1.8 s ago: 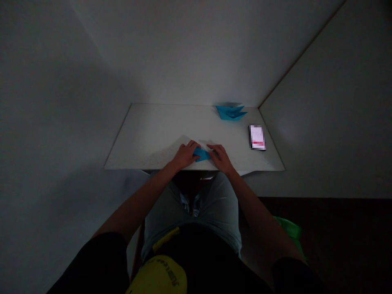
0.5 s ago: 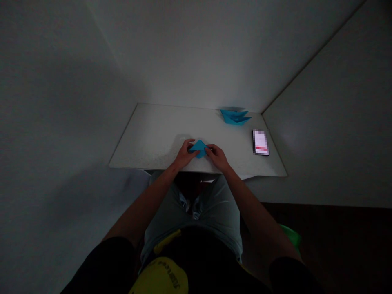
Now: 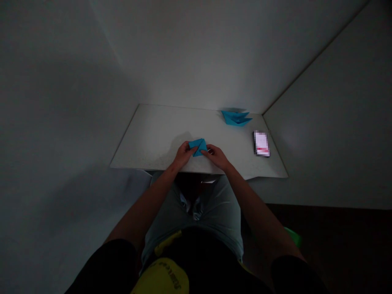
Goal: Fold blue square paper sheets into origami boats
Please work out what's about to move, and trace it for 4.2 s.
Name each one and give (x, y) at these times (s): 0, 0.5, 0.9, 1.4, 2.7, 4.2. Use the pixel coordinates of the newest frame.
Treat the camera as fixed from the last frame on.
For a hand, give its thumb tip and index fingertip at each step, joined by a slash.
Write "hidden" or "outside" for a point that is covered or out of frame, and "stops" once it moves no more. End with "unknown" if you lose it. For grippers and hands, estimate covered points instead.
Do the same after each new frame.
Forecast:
blue origami paper boat / sheet: (198, 147) (201, 148) (200, 143) (197, 146) (192, 145) (234, 130)
left hand: (199, 147)/(194, 146) (195, 144)/(195, 147) (190, 140)/(191, 143) (191, 142)/(190, 144) (181, 134)/(182, 141) (193, 151)/(192, 145)
right hand: (201, 150)/(202, 150) (207, 146)/(205, 152) (208, 142)/(203, 144) (202, 142)/(202, 143) (199, 149)/(206, 153) (241, 126)/(240, 125)

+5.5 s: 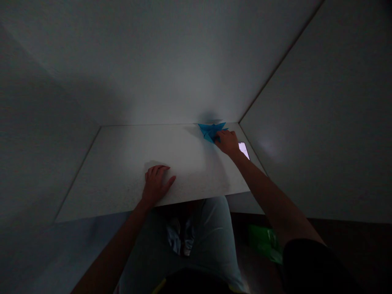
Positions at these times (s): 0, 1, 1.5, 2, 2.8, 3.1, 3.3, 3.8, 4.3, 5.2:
blue origami paper boat / sheet: (214, 136) (180, 172) (183, 173) (188, 172) (193, 167) (193, 170) (193, 171) (195, 172) (192, 174) (196, 177)
left hand: (173, 176)/(170, 168) (172, 174)/(173, 166) (173, 174)/(177, 169) (181, 174)/(183, 167) (194, 171)/(186, 161) (188, 174)/(187, 167) (187, 172)/(188, 169) (190, 178)/(194, 176) (189, 179)/(193, 180) (189, 173)/(187, 169)
right hand: (216, 140)/(214, 139) (184, 175)/(185, 169) (190, 171)/(188, 165) (195, 169)/(187, 163) (196, 170)/(192, 162) (199, 168)/(195, 165) (197, 166)/(196, 164) (200, 164)/(201, 165) (196, 175)/(195, 174) (205, 166)/(205, 165)

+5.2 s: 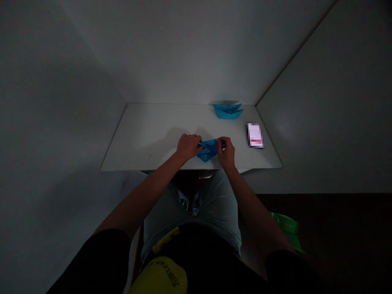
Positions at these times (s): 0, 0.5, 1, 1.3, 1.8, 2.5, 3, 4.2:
blue origami paper boat / sheet: (208, 149) (209, 142) (204, 143) (201, 142) (205, 149) (201, 148) (203, 145) (196, 136)
left hand: (202, 146)/(200, 143) (199, 142)/(197, 139) (200, 139)/(197, 138) (194, 140)/(195, 143) (197, 146)/(196, 148) (190, 141)/(187, 140) (189, 139)/(189, 140) (179, 132)/(181, 135)
right hand: (217, 140)/(217, 139) (208, 149)/(214, 138) (208, 148)/(212, 131) (208, 144)/(214, 137) (202, 140)/(206, 139) (218, 133)/(219, 137) (217, 135)/(220, 138) (214, 131)/(214, 134)

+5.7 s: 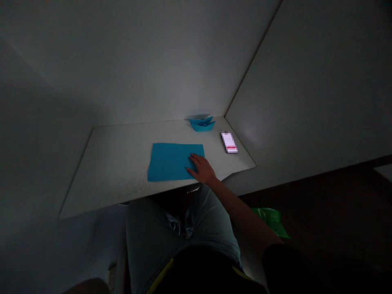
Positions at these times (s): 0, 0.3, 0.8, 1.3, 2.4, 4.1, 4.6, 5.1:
right hand: (187, 169)/(188, 157) (186, 170)/(188, 157) (186, 170)/(187, 156) (195, 190)/(193, 169) (197, 179)/(192, 175) (193, 179)/(191, 168) (193, 180)/(191, 168) (193, 178)/(188, 175)

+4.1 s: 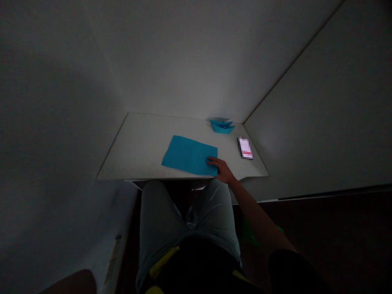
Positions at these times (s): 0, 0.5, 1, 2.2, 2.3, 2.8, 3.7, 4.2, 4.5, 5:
blue origami paper boat / sheet: (191, 156) (191, 156) (189, 156) (193, 147) (190, 149) (188, 159) (191, 159) (185, 156) (174, 151) (170, 154)
right hand: (208, 174)/(207, 164) (208, 175)/(207, 165) (208, 173)/(203, 170) (205, 145)/(204, 146) (203, 147)/(202, 146) (203, 149)/(201, 148) (198, 160)/(199, 149) stops

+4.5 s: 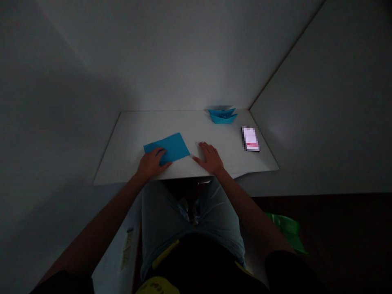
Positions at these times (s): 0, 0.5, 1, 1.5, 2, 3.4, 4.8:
blue origami paper boat / sheet: (168, 149) (163, 153) (145, 148) (134, 151) stops
blue origami paper boat: (224, 119) (224, 119) (224, 119) (224, 119) (216, 124) (189, 154) (196, 148)
left hand: (171, 162)/(166, 151) (148, 140)/(149, 139) (158, 147)/(150, 140) (142, 152)/(140, 142) (144, 151)/(140, 141) (183, 150)/(183, 142) (190, 154)/(190, 140)
right hand: (193, 157)/(197, 143) (194, 156)/(198, 143) (194, 157)/(198, 143) (209, 139)/(210, 131) (221, 128)/(218, 126) (195, 145)/(197, 150) (198, 148)/(198, 148)

